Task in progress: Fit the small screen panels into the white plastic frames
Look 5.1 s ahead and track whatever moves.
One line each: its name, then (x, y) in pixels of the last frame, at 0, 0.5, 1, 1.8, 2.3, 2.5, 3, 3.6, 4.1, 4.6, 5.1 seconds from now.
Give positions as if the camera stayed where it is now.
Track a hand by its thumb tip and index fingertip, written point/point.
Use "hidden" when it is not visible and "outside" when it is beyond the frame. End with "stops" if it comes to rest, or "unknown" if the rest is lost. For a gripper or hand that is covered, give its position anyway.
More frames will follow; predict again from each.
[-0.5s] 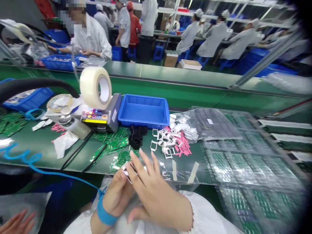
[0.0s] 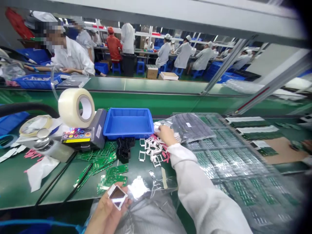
white plastic frame: (117, 196) (116, 197) (114, 197) (108, 218) (105, 219) (96, 210) (105, 225) (115, 202) (111, 194) (123, 196) (115, 202)
small dark screen panel: (117, 196) (116, 197) (114, 197) (108, 218) (105, 219) (96, 211) (105, 224) hidden hidden hidden hidden
white backing sheet: hidden hidden (158, 134) (120, 190) (113, 194) (106, 191) (124, 205) (120, 200) (114, 193) (123, 194) (115, 202)
pink connector strip: hidden hidden hidden hidden hidden hidden hidden hidden hidden (166, 160) (138, 192)
right hand: (156, 130)/(158, 128) (157, 132)/(158, 128) (158, 133)/(158, 129) (120, 189)/(117, 176) (117, 190)/(109, 194) (125, 189)/(122, 194) (127, 203)/(116, 192) (124, 203)/(113, 196) (110, 215)/(106, 198) (166, 160)/(170, 163) (146, 184)/(140, 190)

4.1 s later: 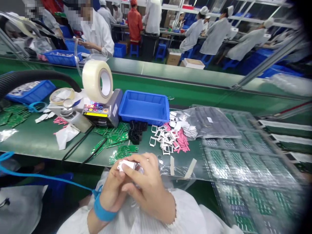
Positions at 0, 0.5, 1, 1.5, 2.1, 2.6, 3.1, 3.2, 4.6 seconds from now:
white plastic frame: (125, 166) (135, 171) (128, 174) (118, 171) (115, 173) (62, 179) (24, 204) (25, 204) (94, 172)
small dark screen panel: hidden hidden hidden hidden hidden (62, 179) (24, 204) (25, 204) (95, 172)
white backing sheet: (128, 166) (134, 170) (128, 173) (118, 171) (115, 173) hidden hidden hidden hidden
pink connector strip: hidden (177, 150) (150, 171) (119, 181) (122, 172) hidden hidden hidden hidden
left hand: (125, 170)/(129, 161) (127, 167)/(137, 162) (120, 172)/(134, 163) (111, 170)/(124, 160) (115, 178)/(118, 161) (60, 183)/(61, 171) (15, 211)/(19, 198) (14, 211)/(17, 198) (90, 174)/(98, 163)
right hand: (124, 183)/(121, 168) (178, 150)/(181, 153) (159, 166)/(153, 170) (132, 170)/(124, 178) (121, 172)/(120, 168) (105, 126)/(106, 129) (107, 121)/(106, 123) (107, 120)/(106, 122) (102, 163)/(104, 170)

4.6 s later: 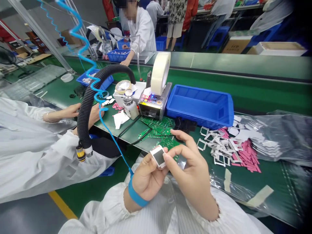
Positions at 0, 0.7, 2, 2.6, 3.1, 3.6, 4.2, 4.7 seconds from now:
white plastic frame: (158, 157) (161, 156) (161, 152) (182, 179) (149, 156) (153, 157) (165, 164) hidden
white backing sheet: hidden hidden hidden (181, 178) (149, 155) (153, 156) (165, 163) hidden
pink connector strip: hidden hidden hidden hidden (150, 161) (154, 162) (168, 171) hidden
green circuit board: hidden hidden hidden hidden (170, 151) (160, 148) (178, 163) (166, 161)
left hand: (157, 157)/(159, 150) (158, 154)/(159, 147) (160, 150)/(161, 146) (177, 181)/(183, 168) (148, 151)/(152, 150) (152, 152)/(156, 152) (161, 160)/(167, 156) (159, 165)/(168, 156)
right hand: (167, 151)/(168, 159) (170, 148)/(169, 147) (168, 146)/(167, 139) (186, 180)/(179, 179) (178, 155)/(177, 151) (162, 146)/(165, 145) (184, 162)/(178, 159) (182, 180)/(173, 178)

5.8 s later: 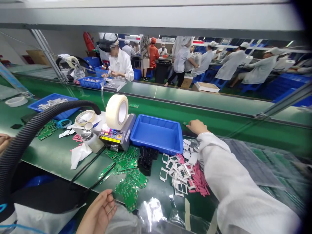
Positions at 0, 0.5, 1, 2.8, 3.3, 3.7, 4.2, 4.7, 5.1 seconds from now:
green circuit board: (187, 124) (197, 135) (197, 135) hidden hidden hidden hidden hidden hidden
white plastic frame: hidden (171, 165) (172, 164) outside outside outside outside outside outside
left hand: (110, 194)/(110, 191) (131, 194)/(133, 193) (135, 198)/(138, 195) outside unknown
right hand: (184, 123)/(186, 121) (169, 168)/(174, 172) (172, 168)/(173, 173) outside unknown

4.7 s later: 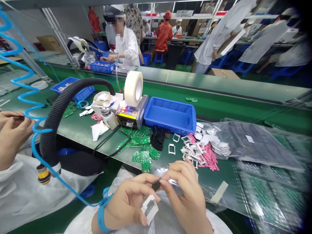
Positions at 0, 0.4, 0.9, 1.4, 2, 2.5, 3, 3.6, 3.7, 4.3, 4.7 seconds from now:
white plastic frame: (150, 209) (151, 204) (133, 167) (139, 182) (141, 204) (147, 203) (149, 199) (150, 194) (150, 193) (141, 175) (145, 175)
small dark screen panel: (156, 185) (156, 182) (140, 160) (152, 173) (152, 180) (154, 180) (155, 178) (155, 174) (155, 174) (155, 171) (157, 172)
left hand: (147, 227)/(160, 199) (148, 220)/(159, 195) (128, 162)/(139, 163) (135, 177)/(148, 180) (134, 208)/(154, 199) (145, 220)/(159, 196) (148, 213)/(160, 193) (151, 206)/(160, 190) (151, 202)/(160, 189) (135, 164)/(150, 173) (139, 172)/(155, 169)
right hand: (165, 176)/(163, 183) (164, 173)/(162, 180) (166, 170)/(165, 176) (147, 181)/(145, 168) (158, 176)/(159, 176) (160, 171)/(161, 177) (161, 169)/(161, 175) (160, 166)/(159, 173) (160, 168)/(159, 174) (163, 178)/(161, 162) (158, 176)/(157, 164)

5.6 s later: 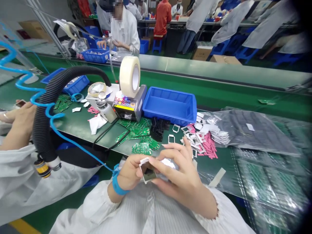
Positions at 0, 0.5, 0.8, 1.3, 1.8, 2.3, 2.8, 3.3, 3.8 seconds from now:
white plastic frame: (148, 170) (147, 160) (149, 164) (148, 161) (148, 172) (149, 169) (150, 163) (141, 162) (152, 163)
small dark screen panel: (149, 171) (147, 160) (149, 164) (148, 161) (148, 172) (149, 169) (150, 163) (141, 162) (152, 163)
white backing sheet: hidden hidden (207, 126) (198, 129) (157, 157) (157, 160) (154, 154) (151, 153) (164, 153)
left hand: (140, 172)/(154, 163) (141, 159)/(152, 153) (142, 162)/(151, 155) (140, 161)/(153, 153) (141, 173)/(156, 165) (144, 171)/(156, 164) (146, 163)/(156, 157) (134, 160)/(147, 155) (146, 163)/(158, 156)
right hand: (153, 172)/(149, 161) (148, 195)/(152, 149) (204, 126)/(202, 124) (197, 128)/(192, 126) (159, 154)/(154, 145) (156, 151)/(151, 149) (155, 147)/(152, 152) (164, 156)/(164, 160) (169, 151)/(162, 155)

